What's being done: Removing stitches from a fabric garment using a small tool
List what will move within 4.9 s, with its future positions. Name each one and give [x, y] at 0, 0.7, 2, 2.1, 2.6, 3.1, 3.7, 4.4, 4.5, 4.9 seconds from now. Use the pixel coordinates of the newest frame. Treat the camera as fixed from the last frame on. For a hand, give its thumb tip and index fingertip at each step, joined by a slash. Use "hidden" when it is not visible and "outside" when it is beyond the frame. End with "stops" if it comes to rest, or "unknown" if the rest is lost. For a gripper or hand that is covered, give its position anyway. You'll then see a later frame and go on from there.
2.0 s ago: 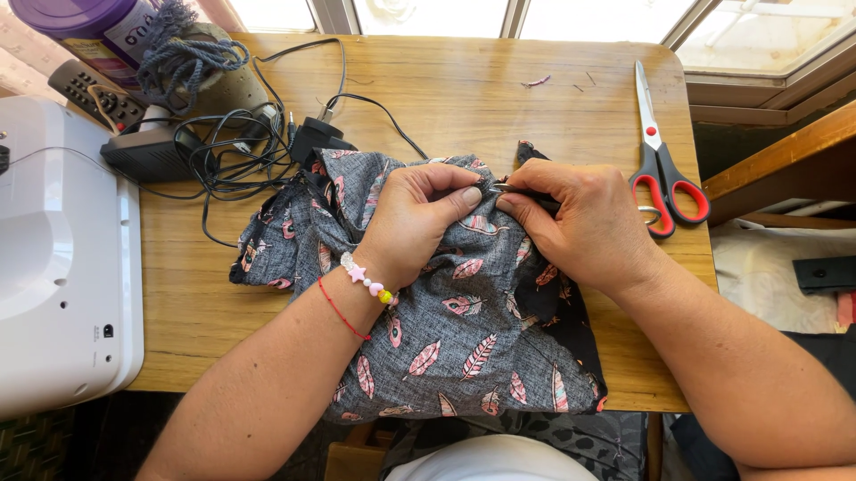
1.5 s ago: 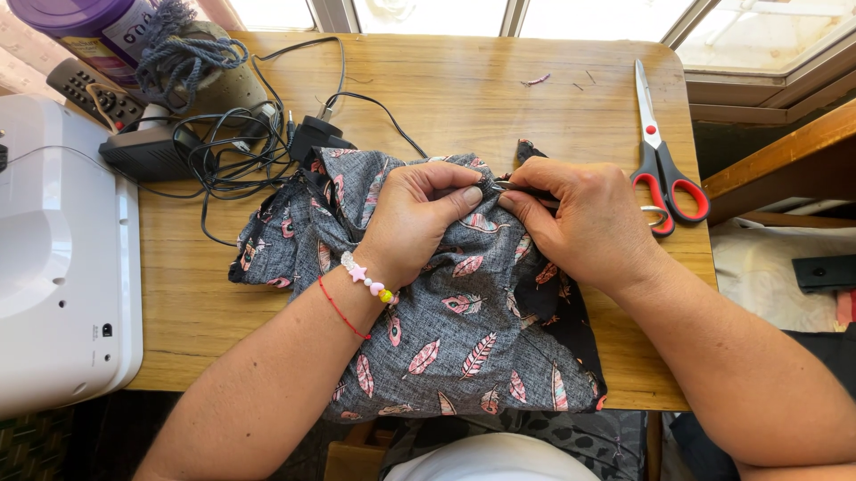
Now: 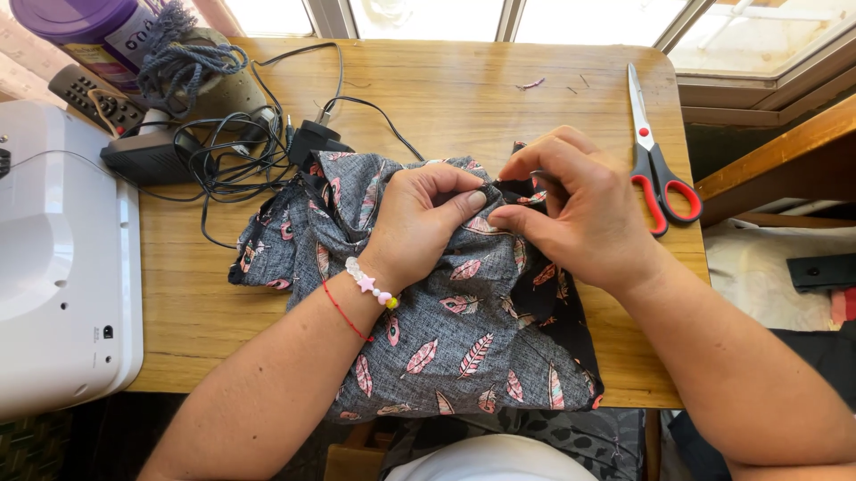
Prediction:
small metal thread snips: [546, 188] [530, 184] [568, 175] [569, 175] [569, 176] [571, 177] [565, 181] [561, 184] [560, 186] [555, 195]
left hand: [485, 197]/[491, 187] [489, 199]/[497, 192] [467, 199]/[475, 193] [461, 192]/[468, 187] [444, 201]/[434, 221] [455, 187]/[466, 186] [479, 214]/[479, 206] [481, 190]/[487, 200] [476, 192]/[487, 194] [497, 213]/[496, 209]
right hand: [489, 209]/[504, 172] [497, 185]/[516, 190] [522, 178]/[531, 186] [523, 178]/[532, 187] [527, 179]/[535, 189] [528, 180]/[534, 190] [523, 185]/[531, 194] [519, 187]/[526, 198] [519, 191]/[524, 199] [511, 199]/[515, 204]

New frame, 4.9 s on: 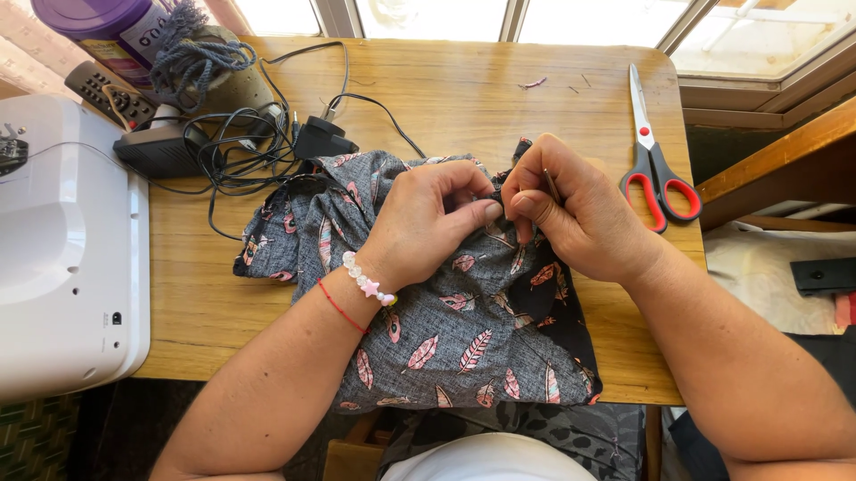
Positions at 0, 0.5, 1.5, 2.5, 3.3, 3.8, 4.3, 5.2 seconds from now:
small metal thread snips: [554, 190] [548, 184] [560, 178] [559, 179] [562, 191] [555, 185] [560, 198] [518, 208]
left hand: [497, 208]/[496, 205] [483, 206]/[485, 205] [402, 192]/[405, 196] [431, 190]/[422, 196] [419, 184]/[414, 172] [391, 173]/[388, 174] [498, 202]/[499, 198] [467, 190]/[465, 196]
right hand: [510, 194]/[515, 200] [508, 196]/[518, 202] [523, 186]/[534, 200] [523, 189]/[537, 199] [525, 193]/[534, 196] [510, 189]/[519, 193] [510, 197]/[524, 205] [491, 208]/[493, 201]

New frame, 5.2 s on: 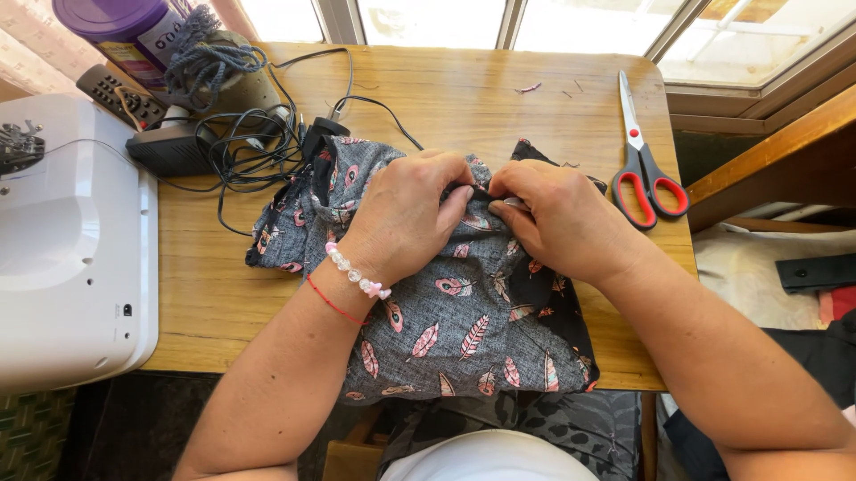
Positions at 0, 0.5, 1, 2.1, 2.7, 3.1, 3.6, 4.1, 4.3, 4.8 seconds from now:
small metal thread snips: [516, 203] [526, 199] [533, 197] [516, 210] [509, 199] [517, 206] [525, 204] [517, 213] [529, 214] [528, 209]
left hand: [468, 186]/[467, 192] [464, 184]/[449, 194] [457, 174]/[450, 191] [472, 191]/[473, 202] [476, 191]/[480, 202] [478, 193]/[479, 203] [474, 191]/[476, 203] [478, 189]/[481, 202] [480, 192]/[492, 200] [431, 184]/[449, 188]
right hand: [491, 204]/[493, 197] [505, 200]/[510, 199] [510, 182]/[509, 184] [487, 199]/[487, 201] [482, 201]/[487, 191] [496, 201]/[492, 204] [492, 202]/[494, 207] [482, 215]/[494, 219] [488, 216]/[488, 230] [502, 203]/[503, 210]

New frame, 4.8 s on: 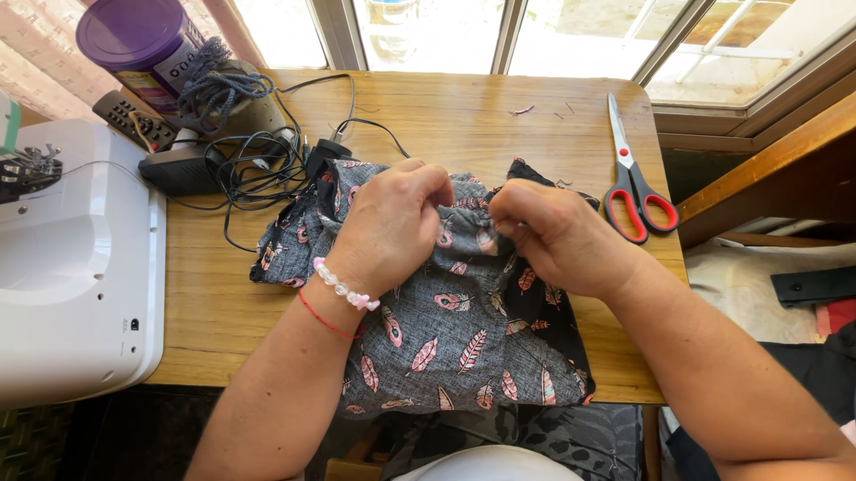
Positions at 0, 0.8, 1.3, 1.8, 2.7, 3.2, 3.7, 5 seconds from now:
small metal thread snips: [522, 226] [543, 225] [537, 236] [538, 238] [530, 250] [552, 194] [557, 196] [545, 208]
left hand: [428, 202]/[446, 206] [467, 253]/[461, 231] [474, 275]/[468, 226] [479, 246]/[475, 242] [478, 226]/[473, 224] [448, 204]/[451, 201] [456, 194]/[457, 199] [321, 193]/[364, 175]
right hand: [496, 220]/[498, 227] [507, 222]/[520, 230] [507, 238]/[524, 245] [509, 241]/[527, 248] [494, 241]/[511, 252] [503, 199]/[506, 179] [509, 199]/[512, 209] [538, 216]/[534, 212]

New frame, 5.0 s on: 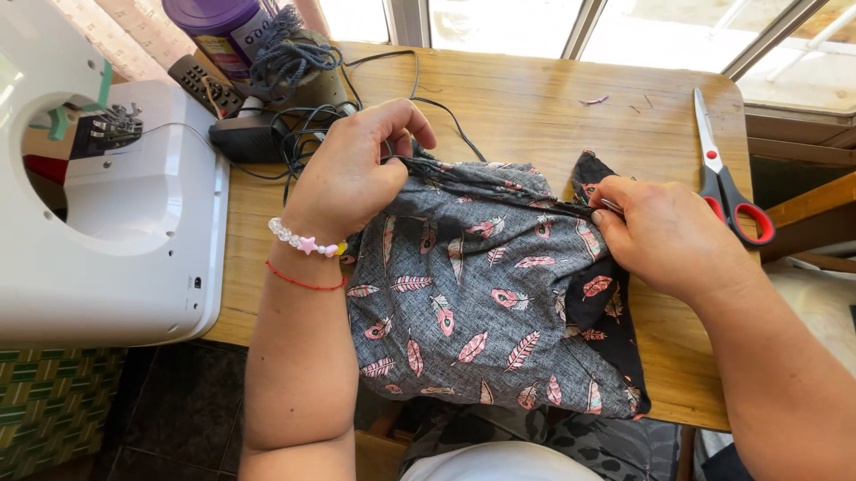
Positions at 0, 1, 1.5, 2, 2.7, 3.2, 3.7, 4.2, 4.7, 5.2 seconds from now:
small metal thread snips: [610, 207] [609, 209] [617, 202] [628, 196] [615, 206] [610, 200] [620, 203] [620, 204] [606, 209] [617, 203]
left hand: [383, 171]/[428, 157] [431, 193]/[449, 187] [427, 130]/[425, 130] [420, 146]/[424, 131] [463, 199]/[463, 177] [495, 204]/[502, 198] [508, 207]/[508, 202] [511, 190]/[525, 186] [538, 203]/[540, 207] [540, 216]/[529, 216]
right hand: [601, 215]/[596, 211] [603, 220]/[601, 223] [603, 213]/[606, 206] [613, 201]/[604, 190] [603, 216]/[577, 200] [583, 211]/[575, 200] [600, 222]/[592, 208] [588, 227]/[574, 202] [561, 217]/[546, 196] [567, 218]/[565, 220]

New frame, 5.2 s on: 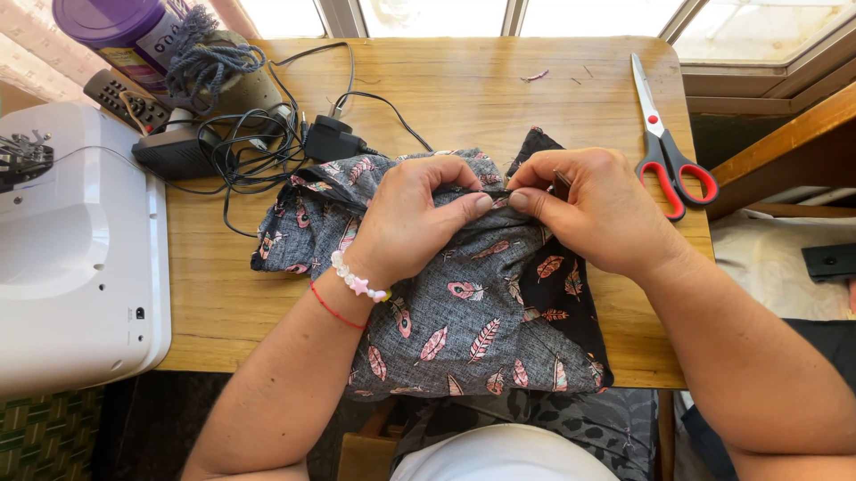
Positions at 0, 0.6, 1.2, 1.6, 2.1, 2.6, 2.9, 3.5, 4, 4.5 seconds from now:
small metal thread snips: [562, 179] [551, 190] [561, 186] [567, 183] [586, 171] [592, 170] [593, 170] [585, 172] [584, 179] [591, 176]
left hand: [487, 201]/[477, 202] [447, 202]/[471, 204] [418, 190]/[437, 192] [396, 186]/[412, 184] [381, 187]/[407, 176] [373, 178]/[399, 171] [377, 177]/[394, 175] [395, 173]/[411, 165] [490, 187]/[485, 194] [463, 171]/[464, 176]
right hand: [515, 199]/[514, 202] [515, 199]/[519, 213] [524, 197]/[530, 212] [529, 198]/[532, 209] [546, 193]/[535, 190] [555, 191]/[540, 188] [556, 192]/[540, 186] [535, 184]/[527, 184] [556, 184]/[519, 192] [542, 203]/[548, 210]

